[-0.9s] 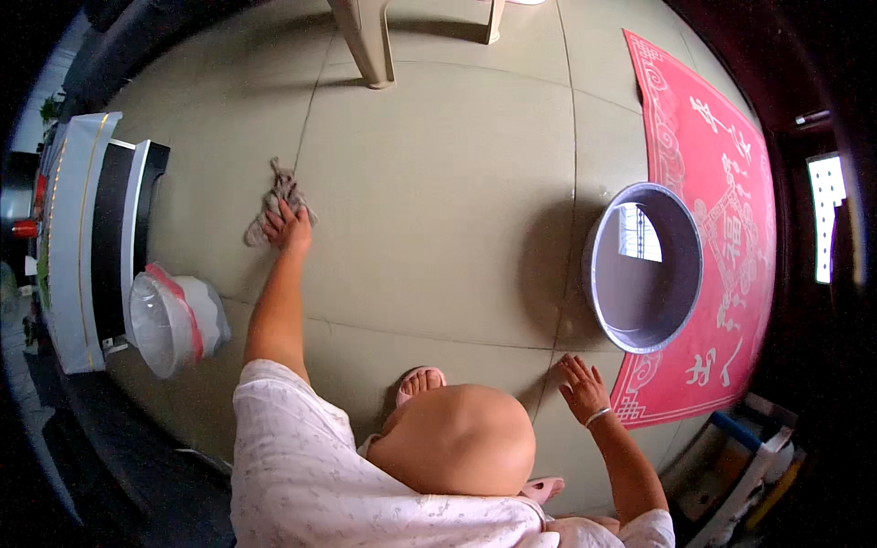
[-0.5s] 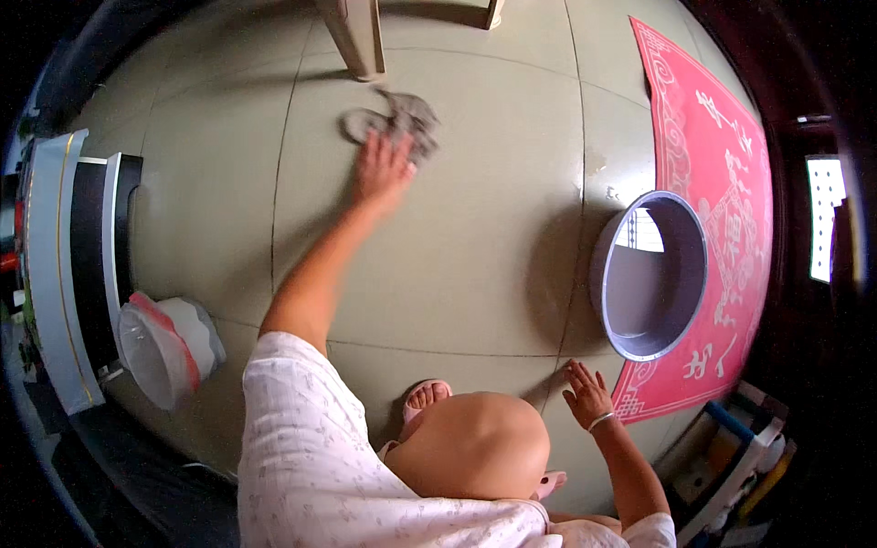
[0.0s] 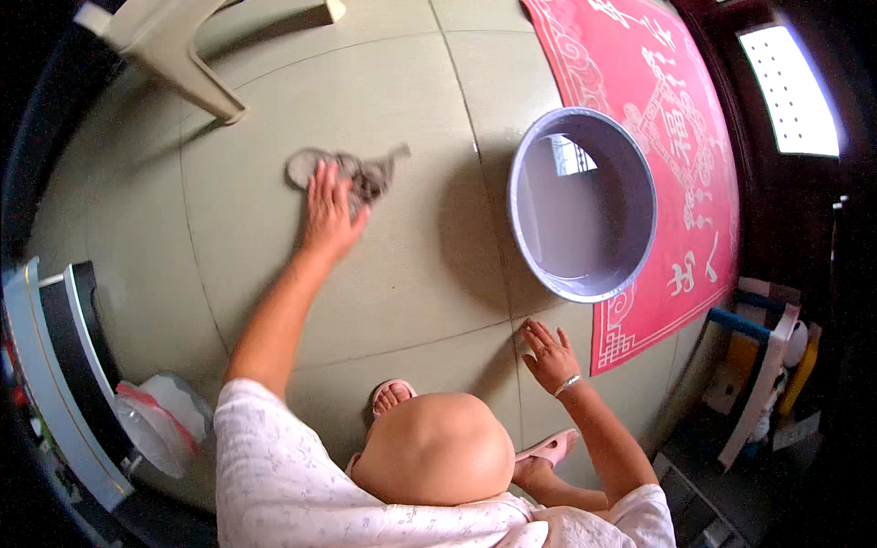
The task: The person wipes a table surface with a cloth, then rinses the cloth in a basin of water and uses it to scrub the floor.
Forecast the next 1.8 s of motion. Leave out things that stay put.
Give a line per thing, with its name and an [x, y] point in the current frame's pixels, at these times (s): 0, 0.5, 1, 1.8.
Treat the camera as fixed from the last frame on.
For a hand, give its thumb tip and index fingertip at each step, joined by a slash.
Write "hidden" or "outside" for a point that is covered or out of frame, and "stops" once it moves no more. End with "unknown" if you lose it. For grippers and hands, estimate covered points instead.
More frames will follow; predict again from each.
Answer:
gray cleaning cloth: [345, 175] [441, 176] [490, 136] [413, 270]
left hand: [368, 207]/[355, 175] [446, 210]/[450, 176] [496, 173]/[508, 151] [410, 312]/[424, 279]

